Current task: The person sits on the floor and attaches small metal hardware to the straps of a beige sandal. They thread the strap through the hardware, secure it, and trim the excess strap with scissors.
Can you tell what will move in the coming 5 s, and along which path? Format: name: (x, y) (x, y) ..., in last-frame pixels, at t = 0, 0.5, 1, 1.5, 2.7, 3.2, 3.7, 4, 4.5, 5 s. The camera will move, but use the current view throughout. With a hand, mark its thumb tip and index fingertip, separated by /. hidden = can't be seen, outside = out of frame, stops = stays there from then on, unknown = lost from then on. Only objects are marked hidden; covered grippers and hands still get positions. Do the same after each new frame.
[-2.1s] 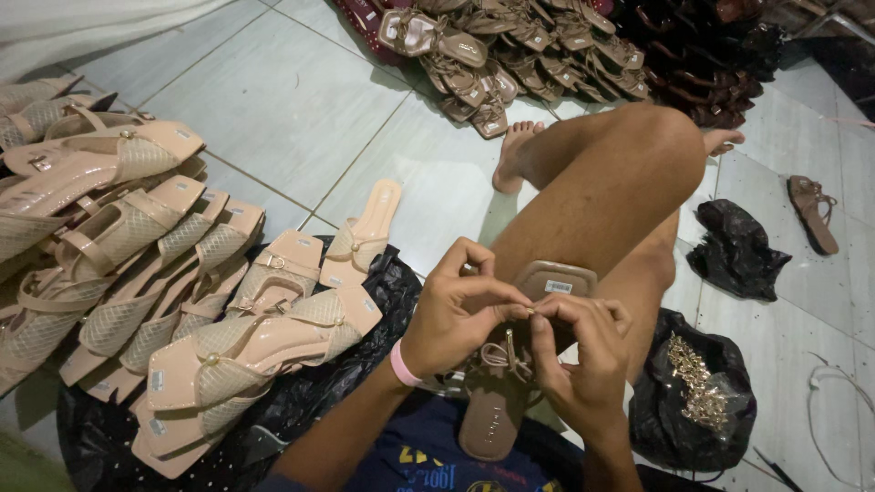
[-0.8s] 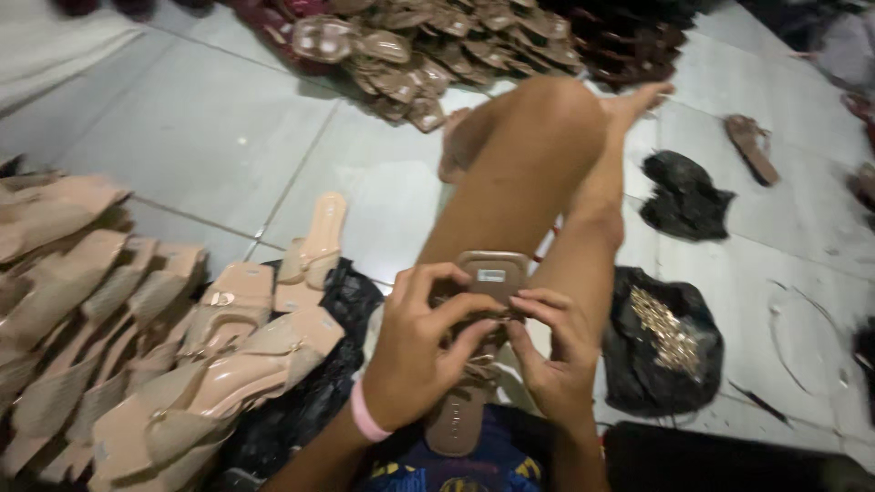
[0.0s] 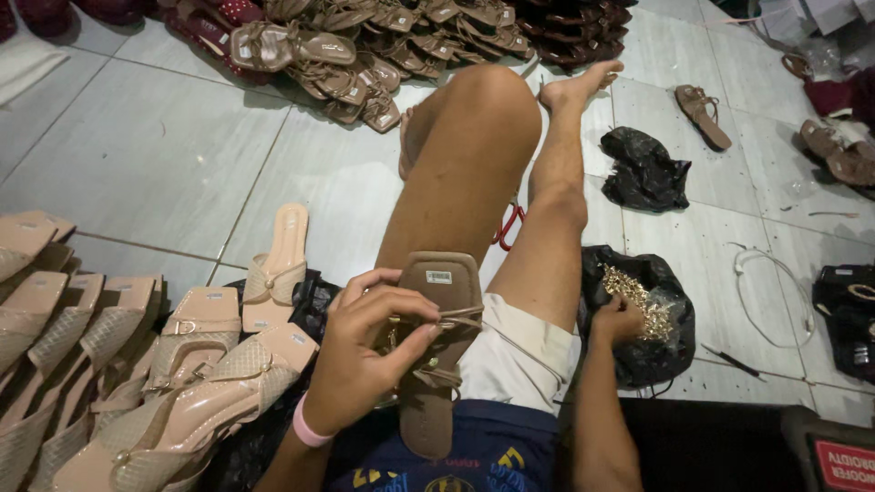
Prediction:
brown sandal with bow straps: (433, 353) (428, 354) (425, 358) (432, 377) (468, 352) (470, 354) (458, 353) stops
red-handled scissors: (510, 223) (510, 223) (511, 198) hidden hidden hidden hidden hidden hidden hidden
small gold metal strap tip: hidden hidden hidden hidden (547, 283) (494, 312) (482, 309) (485, 302) hidden hidden
left hand: (436, 329)/(431, 315) (430, 327)/(427, 313) (433, 333)/(426, 317) (445, 374)/(435, 356) (475, 320)/(475, 313) (484, 332)/(484, 324) (468, 319)/(469, 315) (463, 309)/(461, 299) (471, 308)/(462, 277) (474, 319)/(465, 288)
right hand: (621, 282)/(625, 281) (618, 256)/(620, 248) (464, 218)/(466, 204) (444, 167)/(451, 150) (545, 293)/(543, 294) (500, 312)/(506, 305) (488, 316)/(493, 300) (496, 319)/(501, 291) (535, 369)/(522, 341) (527, 442)/(498, 421)

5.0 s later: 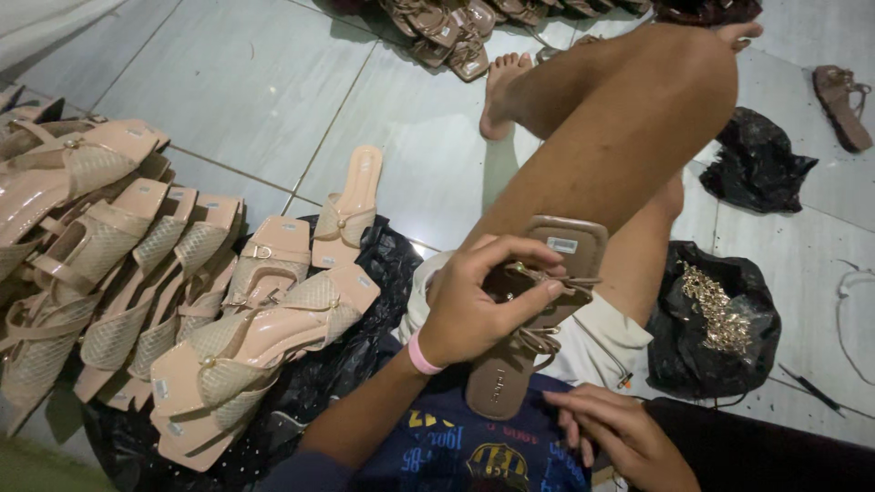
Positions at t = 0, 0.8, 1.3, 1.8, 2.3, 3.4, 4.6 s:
red-handled scissors: hidden hidden hidden hidden (676, 274) (586, 348) (659, 271)
left hand: (556, 291)/(552, 257) (546, 298)/(545, 266) (530, 289)/(524, 259) (534, 281)/(524, 251) (548, 285)/(537, 255) (544, 299)/(536, 261) (550, 291)/(537, 254)
right hand: (573, 420)/(546, 394) (590, 237)/(593, 229) (551, 158)/(544, 154) (566, 152)/(554, 149) (660, 271)/(638, 273) (554, 372)/(603, 349) (662, 270)/(603, 276)

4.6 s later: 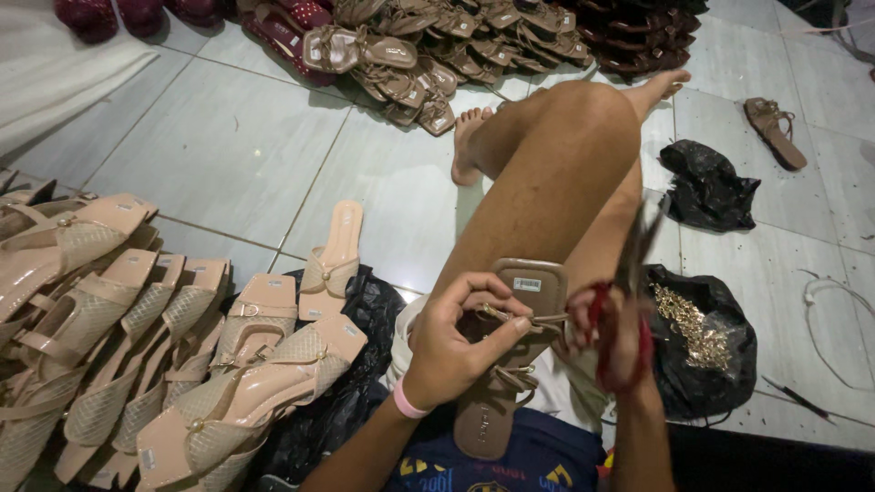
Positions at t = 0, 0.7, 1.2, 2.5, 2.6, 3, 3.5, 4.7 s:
left hand: (522, 326)/(507, 292) (410, 399)/(408, 389) (428, 443)/(424, 430) (484, 321)/(483, 290) (503, 319)/(500, 281) (513, 299)/(501, 292) (515, 303)/(507, 297) (422, 365)/(422, 357)
right hand: (630, 297)/(578, 307) (519, 222)/(508, 227) (554, 325)/(558, 322) (552, 398)/(544, 413) (566, 389)/(553, 390) (565, 337)/(568, 315) (546, 313)/(547, 319) (593, 357)/(593, 339)

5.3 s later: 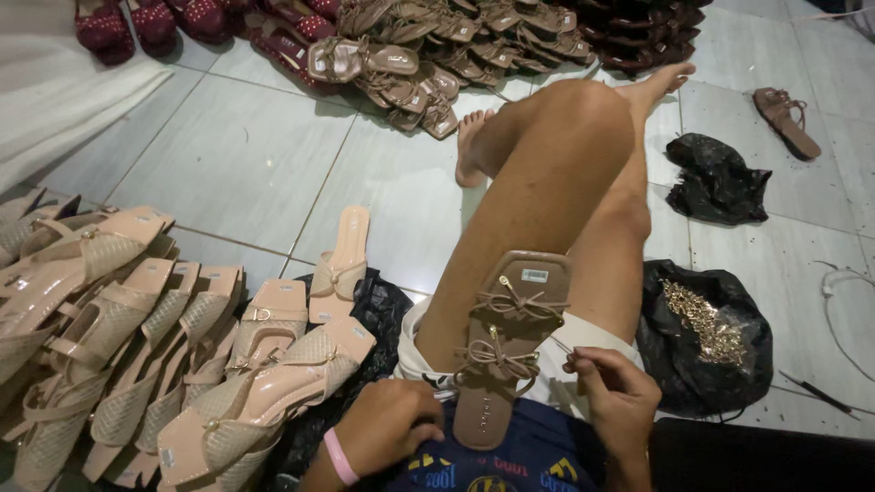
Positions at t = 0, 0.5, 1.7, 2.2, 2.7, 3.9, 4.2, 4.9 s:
small gold metal strap tip: (570, 355) (568, 361) (565, 353) (579, 323) (547, 308) (534, 314) (535, 316) (594, 316)
left hand: (440, 437)/(432, 427) (430, 425)/(430, 413) (429, 397)/(432, 393) (506, 270)/(511, 252) (494, 255)/(506, 236) (525, 317)/(538, 294) (524, 321)/(538, 291) (528, 322)/(547, 282)
right hand: (581, 361)/(579, 352) (577, 365)/(576, 355) (573, 365)/(571, 352) (588, 331)/(588, 316) (555, 317)/(552, 306) (542, 330)/(545, 315) (543, 334)/(545, 319) (604, 314)/(597, 307)

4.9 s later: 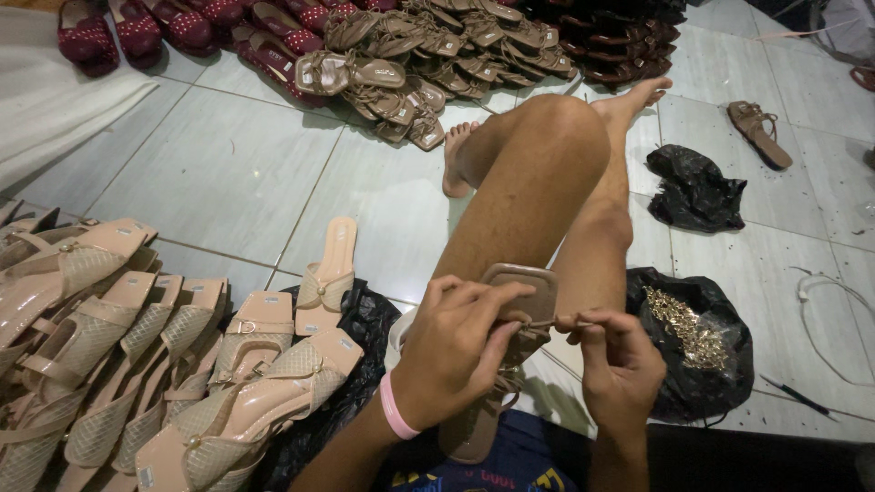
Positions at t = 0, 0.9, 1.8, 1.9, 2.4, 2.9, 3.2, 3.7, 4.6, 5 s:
small gold metal strap tip: (578, 324) (541, 328) stops
left hand: (512, 330)/(529, 290) (515, 329)/(528, 289) (514, 340)/(529, 307) (513, 339)/(529, 304) (516, 336)/(527, 286) (507, 335)/(527, 291) (520, 334)/(526, 284) (522, 334)/(524, 271) (523, 343)/(537, 288) (520, 355)/(553, 305)
right hand: (588, 321)/(581, 315) (550, 340)/(555, 328) (547, 335)/(554, 335) (549, 334)/(554, 335) (547, 329)/(554, 317) (543, 328)/(552, 313) (547, 324)/(553, 304) (551, 325)/(552, 312) (548, 329)/(549, 317) (548, 327)/(555, 320)

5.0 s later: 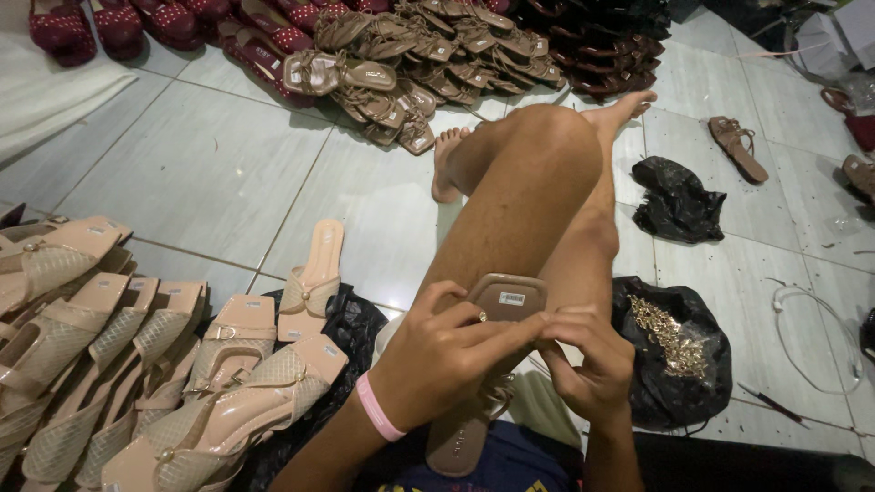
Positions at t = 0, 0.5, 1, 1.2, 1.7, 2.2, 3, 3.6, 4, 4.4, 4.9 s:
small gold metal strap tip: (525, 335) (526, 337) (528, 339) (527, 340) (525, 337) (522, 336) (515, 351) (528, 343) (538, 350) stops
left hand: (510, 362)/(544, 312) (516, 356)/(543, 318) (516, 350)/(524, 287) (516, 352)/(525, 289) (516, 326)/(528, 272) (512, 328)/(532, 282) (501, 349)/(514, 285) (510, 345)/(518, 299) (516, 345)/(517, 293) (513, 342)/(510, 295) (512, 343)/(507, 302)
right hand: (537, 334)/(545, 327) (537, 339)/(543, 326) (542, 336)/(540, 328) (543, 334)/(542, 328) (539, 335)/(539, 326) (536, 330)/(538, 327) (525, 351)/(525, 347) (527, 342)/(534, 342) (534, 348)/(541, 348) stops

